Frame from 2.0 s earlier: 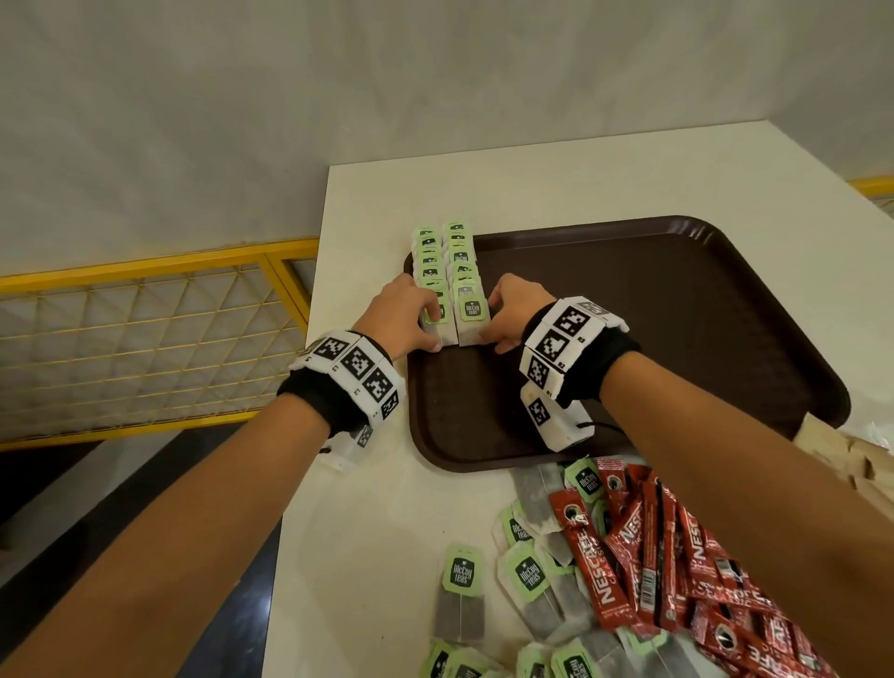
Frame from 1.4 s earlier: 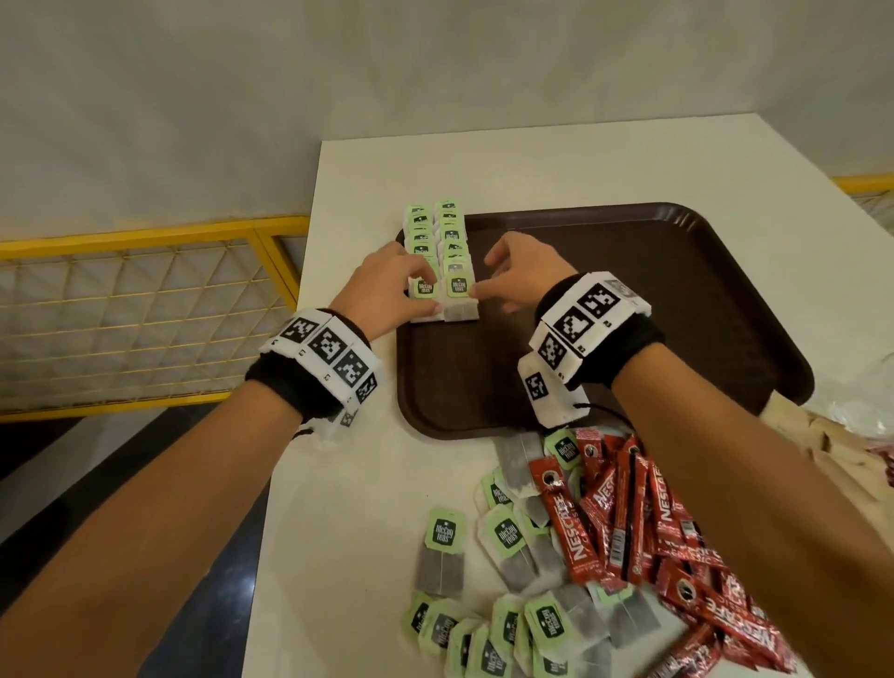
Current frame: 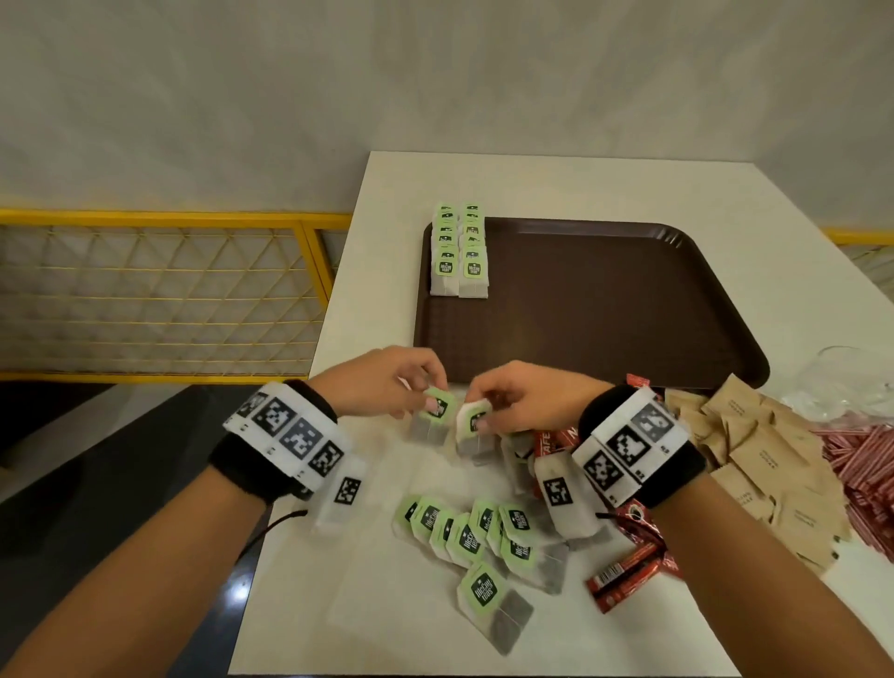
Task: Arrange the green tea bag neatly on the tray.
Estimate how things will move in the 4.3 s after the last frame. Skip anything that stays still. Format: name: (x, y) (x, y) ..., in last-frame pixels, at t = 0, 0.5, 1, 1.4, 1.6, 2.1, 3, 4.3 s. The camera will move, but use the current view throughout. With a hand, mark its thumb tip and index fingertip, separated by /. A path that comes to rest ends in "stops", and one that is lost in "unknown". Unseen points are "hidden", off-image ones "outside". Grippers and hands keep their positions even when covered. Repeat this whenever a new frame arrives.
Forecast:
green tea bag: (433, 417) (442, 308) (443, 285) (443, 284) (446, 283) (447, 280) stops
green tea bag: (475, 429) (485, 309) (472, 285) (473, 286) (473, 286) (473, 284) stops
green tea bag: (484, 437) (484, 437) (484, 437) (484, 437) (484, 437) (484, 437) (483, 439) (442, 320)
green tea bag: (509, 405) (509, 405) (509, 405) (509, 405) (509, 405) (509, 405) (509, 409) (480, 313)
left hand: (443, 403)/(445, 391) (430, 295)/(441, 282) (438, 272)/(441, 262) (443, 268)/(439, 254) (448, 311)/(443, 291) (447, 301)/(446, 287) (480, 430)/(492, 418) (436, 301)/(441, 295)
right hand: (474, 428)/(468, 424) (492, 304)/(484, 296) (477, 281)/(481, 271) (471, 279)/(487, 270) (466, 298)/(487, 289) (465, 304)/(484, 298) (517, 396)/(511, 396) (483, 301)/(476, 294)

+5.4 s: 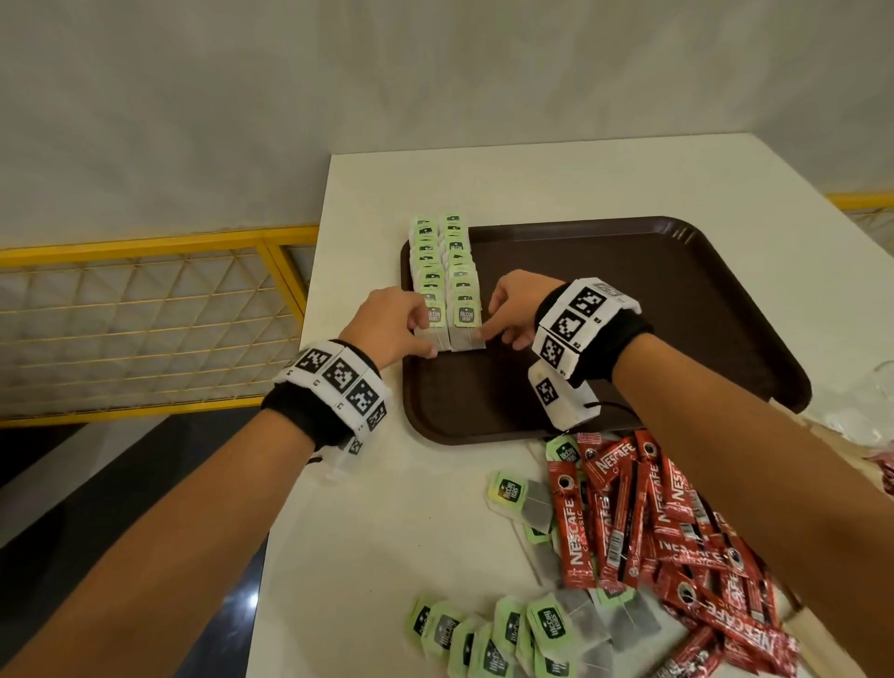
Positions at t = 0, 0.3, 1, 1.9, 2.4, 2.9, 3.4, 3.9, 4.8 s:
green tea bag: (420, 618) (420, 618) (420, 618) (424, 596) (443, 498) (415, 387) (430, 333) (434, 335) (438, 332)
green tea bag: (444, 630) (444, 630) (444, 630) (459, 609) (470, 540) (480, 450) (466, 333) stops
green tea bag: (467, 646) (467, 646) (467, 646) (443, 583) (455, 503) (482, 558) stops
green tea bag: (520, 496) (520, 496) (497, 480) (518, 499) stops
left hand: (435, 346)/(423, 324) (433, 351)/(426, 329) (463, 486)/(450, 460) (443, 633)/(434, 582) (455, 528)/(469, 465) (401, 373)/(420, 362) (425, 321)/(424, 301) (438, 370)/(431, 332) (433, 349)/(434, 329)
right hand: (475, 338)/(491, 327) (468, 356)/(483, 339) (466, 459)/(462, 429) (456, 607)/(457, 578) (460, 520)/(479, 512) (500, 450)/(501, 439) (472, 331)/(478, 320) (462, 351)/(485, 337) (475, 343)/(484, 338)

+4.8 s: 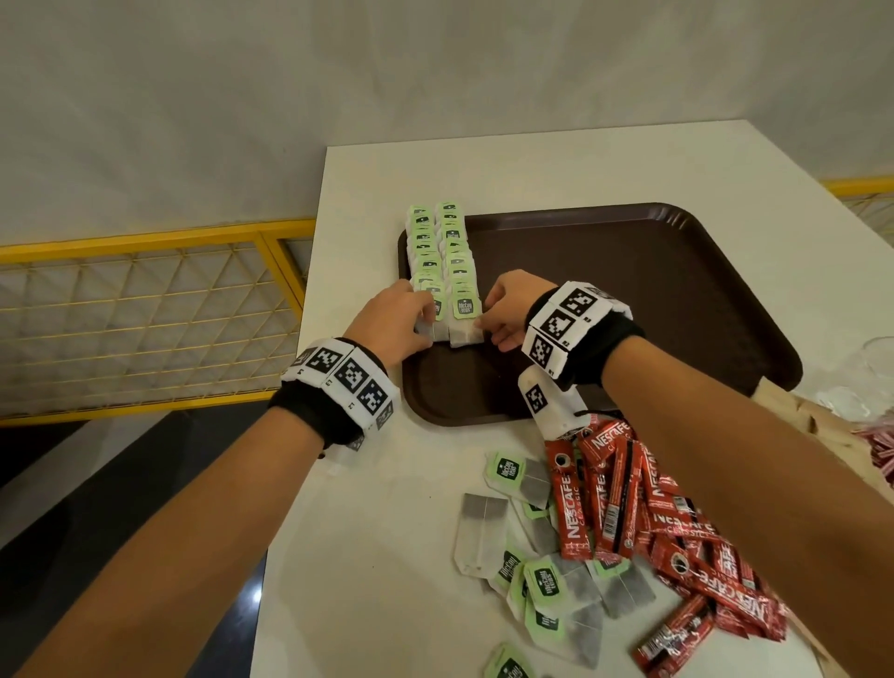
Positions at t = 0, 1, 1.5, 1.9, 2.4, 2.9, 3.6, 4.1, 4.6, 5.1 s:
green tea bag: (481, 534) (480, 529) (416, 379) (428, 331) (430, 327) (433, 325) (432, 324) (436, 332) stops
green tea bag: (517, 477) (505, 477) (505, 480) (498, 430) (469, 325) stops
green tea bag: hidden hidden hidden hidden hidden hidden hidden (564, 431) (545, 456) (529, 472)
bunch of red Nescafe sticks: (615, 489) (615, 489) (615, 489) (615, 489) (615, 489) (615, 489) (615, 489) (640, 516) (649, 534) (653, 543)
left hand: (430, 333)/(431, 314) (468, 549)/(486, 519) (396, 360)/(420, 352) (413, 316)/(424, 311) (438, 318)/(432, 302) (439, 348)/(433, 317) (436, 345)/(434, 318) (546, 457)/(570, 430) (527, 448)/(534, 435) (541, 482)/(514, 444)
right hand: (471, 326)/(480, 321) (508, 470)/(499, 444) (505, 492)/(491, 451) (490, 429)/(482, 410) (467, 320)/(470, 307) (465, 357)/(484, 320) (469, 341)/(483, 319) (601, 459)/(582, 432) (602, 480)/(574, 433) (577, 499)/(544, 440)

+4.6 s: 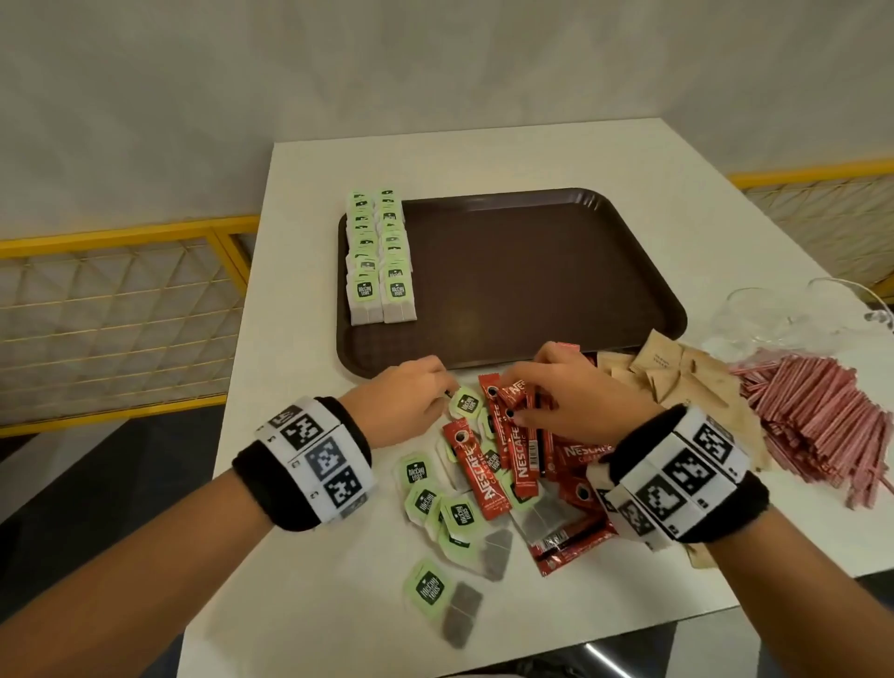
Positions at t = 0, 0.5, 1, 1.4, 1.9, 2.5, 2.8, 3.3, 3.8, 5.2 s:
green tea bag: (467, 404) (454, 421) (391, 352) (359, 309) (364, 307) (365, 309) (365, 307) (366, 306) (366, 304) (358, 310)
green tea bag: (490, 424) (489, 435) (413, 361) (400, 307) (400, 301) (398, 306) (398, 308) (396, 304) (396, 302) (392, 309)
green tea bag: (423, 502) (423, 502) (423, 502) (423, 502) (423, 502) (423, 502) (423, 502) (423, 502) (423, 502) (402, 506)
green tea bag: (467, 516) (467, 516) (467, 516) (467, 516) (467, 516) (467, 516) (467, 516) (467, 516) (467, 516) (425, 526)
bunch of red Nescafe sticks: (521, 433) (533, 449) (482, 418) stops
left hand: (449, 396)/(459, 388) (464, 427)/(442, 399) (394, 348)/(410, 322) (357, 300)/(352, 284) (365, 296)/(355, 279) (372, 333)/(365, 315) (380, 332)/(372, 304) (379, 327)/(373, 310) (374, 327)/(372, 308) (415, 561)/(414, 471)
right hand: (509, 416)/(488, 380) (493, 438)/(468, 393) (409, 353)/(403, 352) (408, 315)/(408, 308) (407, 310)/(413, 301) (415, 312)/(413, 311) (401, 317)/(407, 298) (410, 313)/(407, 303) (402, 321)/(405, 301) (438, 563)/(404, 474)

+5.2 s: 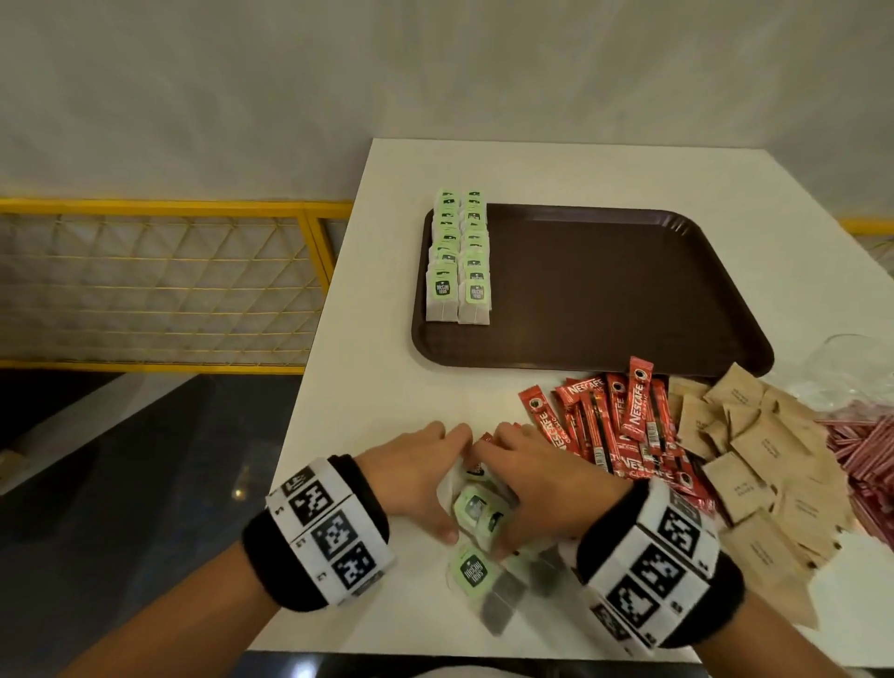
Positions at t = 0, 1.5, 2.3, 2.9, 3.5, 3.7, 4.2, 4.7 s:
green tea bag: (458, 486) (463, 396) (441, 303) stops
green tea bag: (479, 509) (510, 383) (475, 306) stops
green tea bag: (493, 524) (456, 446) (456, 446) (456, 446) (456, 446) (453, 456) (433, 439) (423, 329)
green tea bag: (476, 472) (476, 472) (476, 472) (476, 472) (476, 472) (481, 430) (476, 426) (480, 324)
left hand: (461, 543)/(469, 459) (457, 385)/(468, 376) (449, 279)/(448, 271) (442, 325)/(444, 301) (463, 359)/(463, 334) (467, 448)/(471, 406) (430, 428)/(428, 415) (409, 324)/(413, 309)
right hand: (485, 549)/(460, 459) (519, 377)/(502, 365) (470, 297)/(482, 286) (472, 334)/(486, 302) (478, 321)/(493, 304) (466, 421)/(475, 410) (464, 458)/(471, 402) (483, 325)/(473, 305)

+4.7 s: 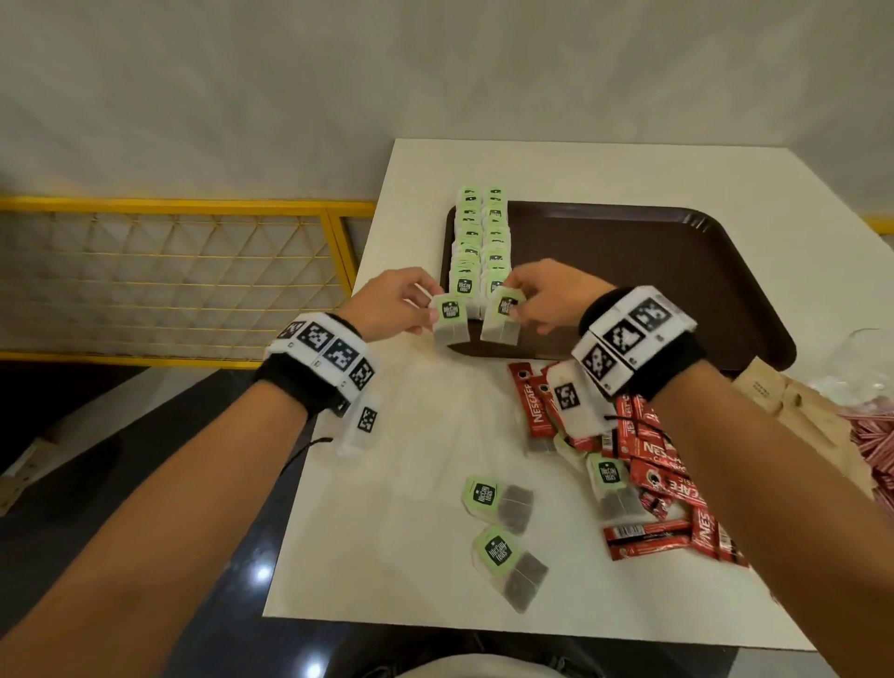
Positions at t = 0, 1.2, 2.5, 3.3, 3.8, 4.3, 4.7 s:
green tea bag: (450, 319) (467, 299) (466, 307) (466, 307) (466, 307) hidden hidden
green tea bag: (510, 566) (510, 566) (510, 566) (462, 488) (454, 377) (464, 316) (470, 312)
green tea bag: (499, 500) (499, 500) (497, 499) (501, 467) (515, 322) (499, 316) (498, 315)
left hand: (435, 315)/(439, 300) (473, 326)/(471, 304) (474, 514)/(473, 462) (467, 486)/(454, 440) (455, 380)/(464, 362) (463, 319)/(474, 292) (483, 336)/(472, 312)
right hand: (507, 316)/(497, 297) (497, 337)/(499, 310) (503, 520)/(502, 473) (494, 458)/(504, 454) (521, 329)/(528, 328) (502, 321)/(510, 326) (496, 347)/(507, 319)

